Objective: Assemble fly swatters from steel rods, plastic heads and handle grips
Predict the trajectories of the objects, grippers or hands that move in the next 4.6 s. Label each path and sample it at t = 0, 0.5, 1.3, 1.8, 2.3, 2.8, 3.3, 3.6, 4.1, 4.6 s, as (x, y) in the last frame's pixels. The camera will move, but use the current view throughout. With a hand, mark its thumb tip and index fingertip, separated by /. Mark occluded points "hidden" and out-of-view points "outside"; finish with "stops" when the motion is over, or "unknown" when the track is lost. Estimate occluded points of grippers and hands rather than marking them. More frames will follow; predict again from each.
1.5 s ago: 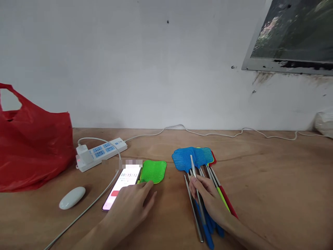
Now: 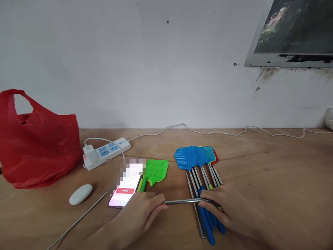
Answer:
telescopic steel rod: (191, 201) (195, 207) (202, 201) (204, 209) (195, 203) (192, 207) (184, 210) (182, 210) (201, 203) (194, 206)
telescopic steel rod: (195, 206) (195, 206) (195, 206) (195, 206) (195, 206) (195, 206) (195, 206) (195, 206) (195, 206) (186, 201)
left hand: (164, 202)/(156, 215) (167, 207)/(159, 222) (163, 205)/(161, 216) (163, 209)/(156, 216) (155, 208)/(150, 220) (158, 208)/(151, 220) (168, 212)/(161, 222) (162, 206)/(156, 220) (160, 189)/(154, 198) (162, 194)/(157, 206)
right hand: (199, 201)/(209, 211) (184, 209)/(191, 217) (196, 205)/(201, 212) (199, 208)/(209, 223) (204, 205)/(208, 210) (204, 206)/(210, 214) (193, 212)/(199, 219) (189, 213)/(194, 222) (193, 191)/(206, 207) (186, 191)/(192, 199)

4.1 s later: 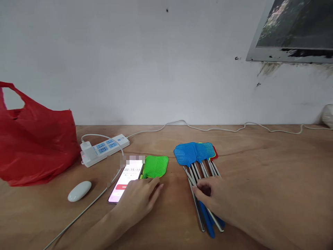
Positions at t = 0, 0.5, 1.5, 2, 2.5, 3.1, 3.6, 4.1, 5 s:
telescopic steel rod: (202, 198) (194, 202) (198, 200) stops
telescopic steel rod: (195, 200) (188, 196) (194, 198) stops
blue swatter head: (185, 154) (185, 154) (185, 154) (185, 154) (182, 157) (184, 145) (176, 152) (173, 154) (176, 154)
telescopic steel rod: (194, 176) (194, 176) (194, 176) (194, 178) (193, 180) (203, 172) (199, 174) (196, 175) (200, 175)
blue handle grip: (207, 219) (207, 219) (207, 219) (207, 219) (206, 218) (225, 203) (229, 210) (231, 209) (234, 207)
left hand: (160, 185)/(155, 194) (162, 190)/(157, 202) (165, 194)/(158, 205) (165, 195)/(158, 206) (165, 197)/(162, 206) (165, 201)/(177, 196) (166, 200)/(174, 200) (166, 200)/(174, 200) (161, 198)/(169, 198)
right hand: (193, 187)/(206, 202) (186, 186)/(191, 193) (197, 178)/(200, 182) (193, 173)/(195, 175) (191, 176)/(195, 180) (196, 162)/(199, 168) (190, 173)/(195, 173) (192, 177)/(195, 175) (196, 177)/(193, 175)

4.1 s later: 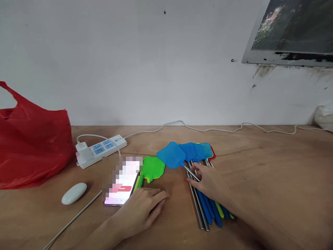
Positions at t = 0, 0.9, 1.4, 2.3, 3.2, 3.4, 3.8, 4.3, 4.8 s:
blue swatter head: (171, 155) (174, 155) (165, 179) (166, 166) (166, 171) (162, 168) (157, 186) (160, 173) (158, 164)
telescopic steel rod: (194, 175) (197, 175) (194, 189) (196, 176) (198, 178) (198, 178) (202, 175) stops
blue handle grip: (228, 208) (231, 206) hidden hidden (231, 184) stops
left hand: (164, 201)/(172, 201) (159, 199)/(167, 199) (148, 199)/(159, 198) (146, 175)/(151, 176) (158, 178)/(153, 189) (153, 173)/(149, 184) (151, 170)/(148, 171) (154, 176)/(154, 161) (159, 188)/(164, 171)
right hand: (190, 178)/(193, 176) (194, 177)/(191, 176) (201, 234)/(188, 189) (192, 176)/(190, 180) (191, 177)/(191, 182) (190, 175)/(194, 183) (192, 170)/(199, 178) (191, 171)/(198, 180) (190, 172)/(198, 182)

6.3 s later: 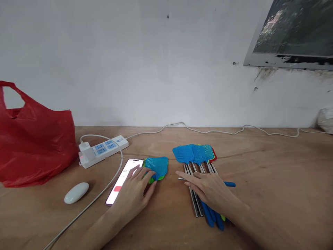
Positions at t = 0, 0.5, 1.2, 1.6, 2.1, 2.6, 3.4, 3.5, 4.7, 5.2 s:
telescopic steel rod: (194, 181) (191, 181) (191, 176) (192, 176) (209, 163) (201, 173) (199, 177) (200, 177) (196, 185) (206, 190)
blue handle grip: (225, 184) (225, 184) (166, 196) (164, 192) (158, 189) (159, 185) (146, 182) (146, 182) (143, 200) (143, 200)
left hand: (155, 181)/(158, 177) (159, 187)/(164, 189) (160, 186)/(165, 187) (165, 195)/(168, 197) (162, 190)/(163, 193) (158, 188)/(168, 174) (152, 177)/(154, 173) (151, 178)/(153, 175) (133, 158)/(160, 156) (143, 169)/(161, 161)
right hand: (188, 182)/(178, 173) (190, 183)/(186, 185) (193, 170)/(187, 176) (195, 169)/(188, 174) (217, 154)/(213, 160) (210, 157)/(204, 166) (208, 159)/(201, 170) (207, 159)/(201, 170) (199, 162)/(196, 176) (196, 164)/(197, 184)

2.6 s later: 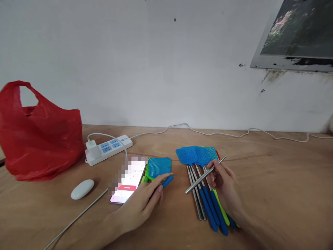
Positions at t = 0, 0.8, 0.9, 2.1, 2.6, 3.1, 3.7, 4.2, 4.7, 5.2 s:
telescopic steel rod: (206, 175) (203, 179) (204, 180) (200, 187) (210, 193) (211, 193) (211, 194) (197, 202) (179, 187) (178, 193)
blue handle grip: (163, 185) (150, 181) (150, 182) (148, 199) stops
left hand: (161, 188)/(171, 175) (155, 177)/(157, 174) (154, 179)/(156, 175) (137, 157)/(164, 157) (148, 169)/(165, 161) (152, 186)/(160, 174) (154, 170)/(157, 161) (153, 172)/(156, 194) (172, 196)/(171, 201) (167, 197)/(167, 204)
right hand: (215, 160)/(208, 169) (213, 161)/(205, 172) (212, 161)/(205, 173) (204, 164)/(200, 178) (200, 166)/(201, 186) (200, 166)/(200, 187) (198, 167)/(198, 187) (198, 168)/(195, 177) (192, 178)/(189, 181) (185, 193)/(190, 202)

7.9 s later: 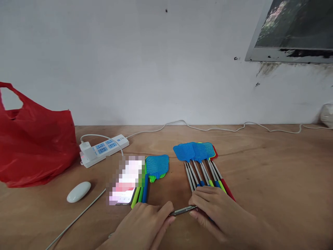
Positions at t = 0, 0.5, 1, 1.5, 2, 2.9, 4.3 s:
telescopic steel rod: (182, 210) (185, 211) (179, 207) (181, 206) (180, 205) (181, 206) (206, 193)
left hand: (171, 218)/(168, 229) (170, 219)/(164, 231) (157, 218)/(150, 227) (167, 212)/(159, 225) (169, 212)/(161, 223) (165, 212)/(158, 226) (163, 196)/(158, 209)
right hand: (191, 212)/(195, 219) (199, 203)/(212, 217) (208, 197)/(217, 211) (200, 196)/(206, 212) (196, 201)/(201, 217) (196, 201)/(205, 219) (207, 157)/(216, 180)

